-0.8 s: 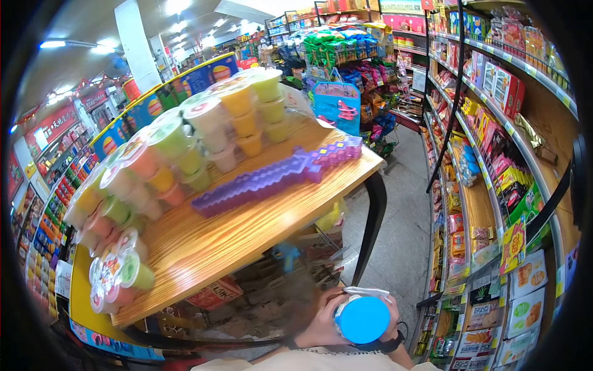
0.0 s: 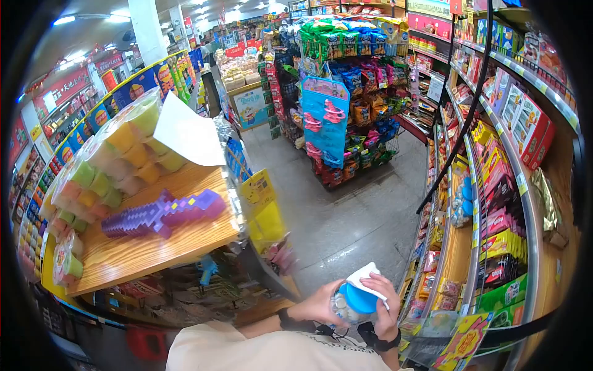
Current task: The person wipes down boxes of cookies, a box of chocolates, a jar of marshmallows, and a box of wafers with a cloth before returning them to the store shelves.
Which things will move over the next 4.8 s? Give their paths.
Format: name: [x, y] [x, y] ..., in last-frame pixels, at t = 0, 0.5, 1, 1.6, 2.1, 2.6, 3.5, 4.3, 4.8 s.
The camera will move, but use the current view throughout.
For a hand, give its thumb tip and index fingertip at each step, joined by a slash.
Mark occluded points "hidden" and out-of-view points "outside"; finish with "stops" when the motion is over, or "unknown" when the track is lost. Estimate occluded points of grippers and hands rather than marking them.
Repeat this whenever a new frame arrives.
clear marshmallow jar with blue lid: [352, 302] [382, 249] [350, 188] [343, 170] [404, 124] [429, 122] [427, 154] [465, 229] [464, 234]
white wiping cloth: [368, 281] [416, 252] [361, 181] [362, 146] [412, 132] hidden hidden [405, 298] [401, 297]
left hand: [348, 325]/[354, 285] [381, 276]/[374, 242] [361, 221]/[341, 193] [346, 195]/[328, 176] [400, 145]/[386, 135] [423, 129]/[419, 124] [421, 154]/[430, 158] [456, 241]/[464, 228] [457, 246]/[466, 234]
right hand: [378, 299]/[365, 284] [429, 258]/[424, 248] [364, 195]/[357, 182] [372, 146]/[365, 143] [413, 130]/[404, 128] [438, 138]/[426, 137] [427, 180]/[424, 174] [399, 304]/[406, 299] [396, 299]/[401, 299]

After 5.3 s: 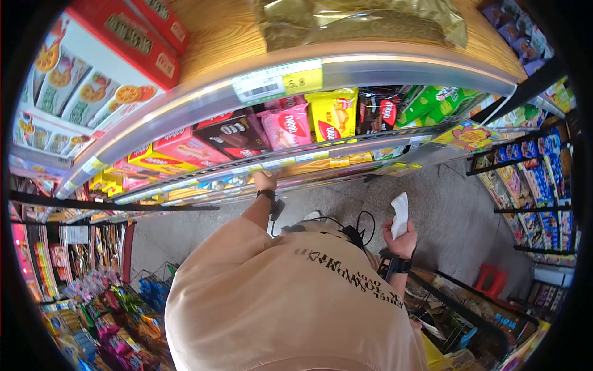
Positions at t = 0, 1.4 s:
white wiping cloth: [399, 215] [322, 183]
left hand: [280, 172]/[263, 167] [252, 277]/[251, 275]
right hand: [408, 219]/[401, 213] [326, 179]/[323, 187]

